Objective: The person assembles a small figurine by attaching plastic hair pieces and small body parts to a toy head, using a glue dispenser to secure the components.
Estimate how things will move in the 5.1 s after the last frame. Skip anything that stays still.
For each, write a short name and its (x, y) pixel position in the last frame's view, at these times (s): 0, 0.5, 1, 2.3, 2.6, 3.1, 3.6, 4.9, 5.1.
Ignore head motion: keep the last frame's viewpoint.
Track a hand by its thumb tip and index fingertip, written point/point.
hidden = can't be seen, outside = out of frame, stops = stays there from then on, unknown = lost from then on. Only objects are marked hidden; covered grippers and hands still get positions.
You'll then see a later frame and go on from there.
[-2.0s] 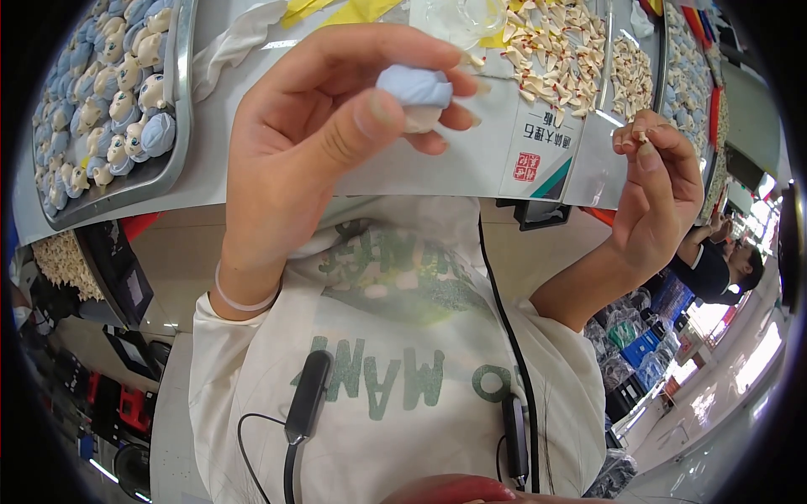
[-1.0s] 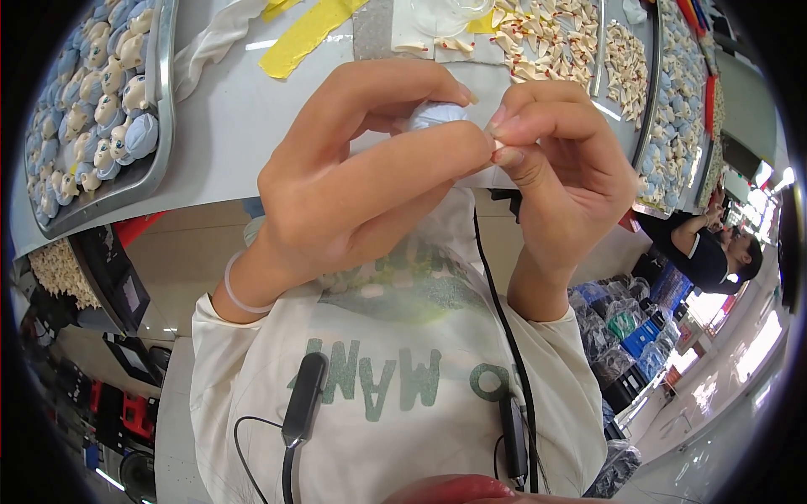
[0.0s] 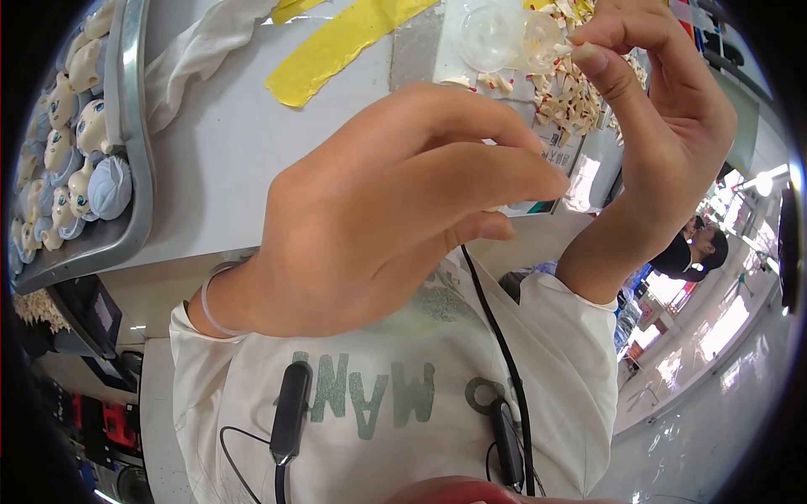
blue-haired toy head: (504, 182) (512, 184) (500, 183) (477, 156) (482, 156) (482, 168) (482, 190) (502, 179) (493, 175)
small pointed toy ear: (564, 53) (637, 106) (539, 205) (488, 165) (489, 164) (491, 183) (488, 207) (478, 170) (454, 169)
small pointed toy ear: hidden hidden hidden hidden hidden (631, 143) (640, 129) (600, 70) (569, 63)
left hand: (488, 216)/(525, 175) (488, 241)/(524, 144) (523, 282)/(531, 132) (506, 226)/(463, 83) (513, 219)/(462, 76) (506, 250)/(474, 94) (509, 286)/(491, 125) (505, 258)/(515, 113) (512, 258)/(513, 119)
right hand: (575, 41)/(599, 40) (641, 124)/(653, 89) (544, 232)/(575, 193) (591, 90)/(596, 72) (622, 93)/(630, 81) (634, 155)/(647, 131) (647, 145)/(645, 123) (597, 78)/(631, 68) (574, 64)/(606, 54)

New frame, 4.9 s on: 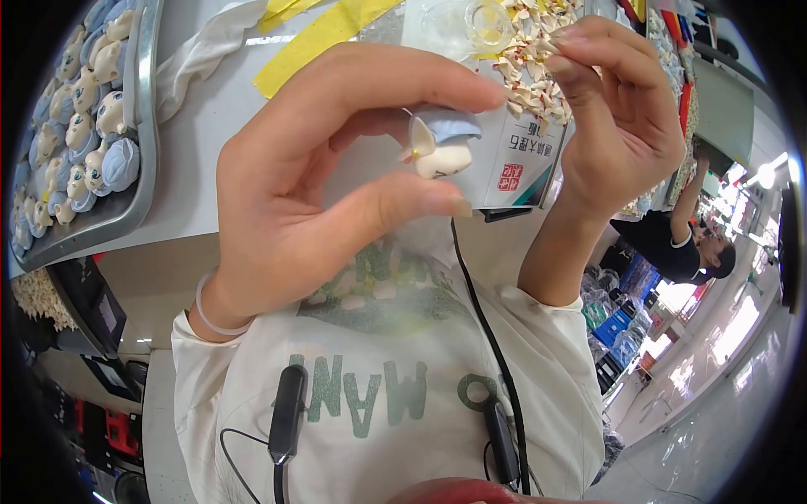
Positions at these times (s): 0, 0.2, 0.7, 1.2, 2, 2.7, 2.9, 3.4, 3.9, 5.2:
blue-haired toy head: (444, 142) (436, 140) (440, 136) (423, 111) (430, 141) (442, 129) (435, 132) (432, 138) (653, 154) hidden
small pointed toy ear: (420, 136) (399, 138) (399, 129) (383, 92) (413, 154) (397, 140) (389, 143) (388, 142) hidden hidden
small pointed toy ear: (552, 44) (521, 43) (506, 50) (537, 126) (514, 144) (483, 132) (473, 136) (480, 146) hidden hidden
left hand: (459, 221)/(449, 81) (467, 222)/(450, 88) (463, 228)/(436, 80) (463, 182)/(418, 45) (454, 206)/(421, 57) (468, 203)/(410, 69) (459, 188)/(407, 66) (444, 182)/(433, 89) (451, 183)/(480, 145) unknown
right hand: (552, 54)/(581, 35) (529, 45)/(553, 26) (526, 45)/(537, 37) (518, 135)/(574, 127) (491, 159)/(553, 149) (480, 144)/(512, 132) (464, 147)/(498, 133) (478, 198)/(523, 83) (643, 157)/(650, 140) (615, 100)/(618, 92)

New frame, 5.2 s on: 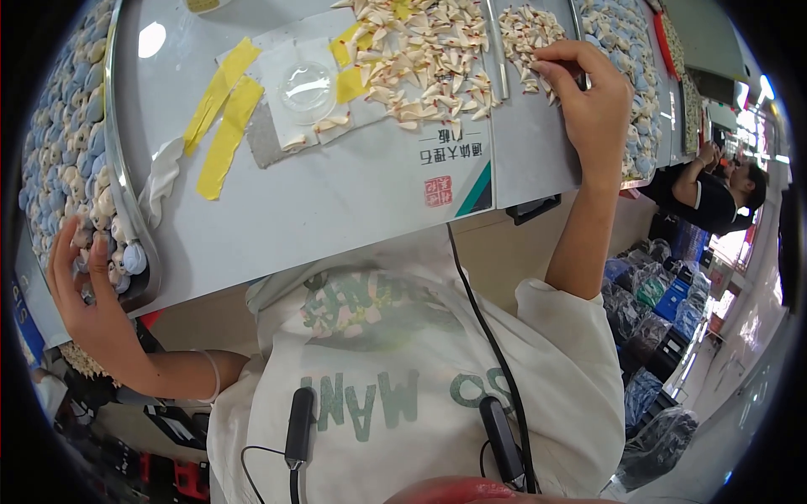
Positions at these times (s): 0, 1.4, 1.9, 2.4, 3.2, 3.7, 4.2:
blue-haired toy head: hidden (219, 240) (241, 198) (226, 192) (237, 202) (250, 194) (289, 217)
small pointed toy ear: hidden hidden (526, 46) (365, 45) (338, 67) (314, 207) (312, 211)
left hand: (94, 241)/(76, 218) (241, 275)/(207, 207) (253, 239)/(243, 153) (213, 213)/(239, 143) (256, 266)/(246, 164) (275, 245)/(243, 146) (322, 260)/(273, 184)
right hand: (550, 63)/(550, 53) (583, 78)/(588, 64) (528, 45)/(535, 26) (377, 48)/(372, 20) (347, 46)/(353, 31) (312, 234)/(331, 171) (309, 216)/(317, 194)

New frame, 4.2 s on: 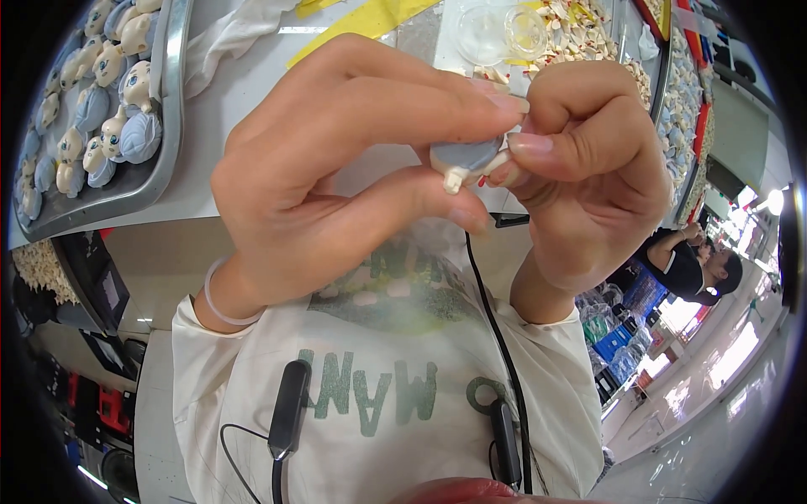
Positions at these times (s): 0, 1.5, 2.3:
blue-haired toy head: (464, 156) (449, 118) (458, 123)
small pointed toy ear: (499, 163) (463, 128) (425, 102)
left hand: (469, 220)/(481, 109) (492, 199)/(439, 53) (472, 182)/(462, 75)
right hand: (480, 164)/(528, 151) (649, 100)/(655, 80) (564, 56)/(579, 40)

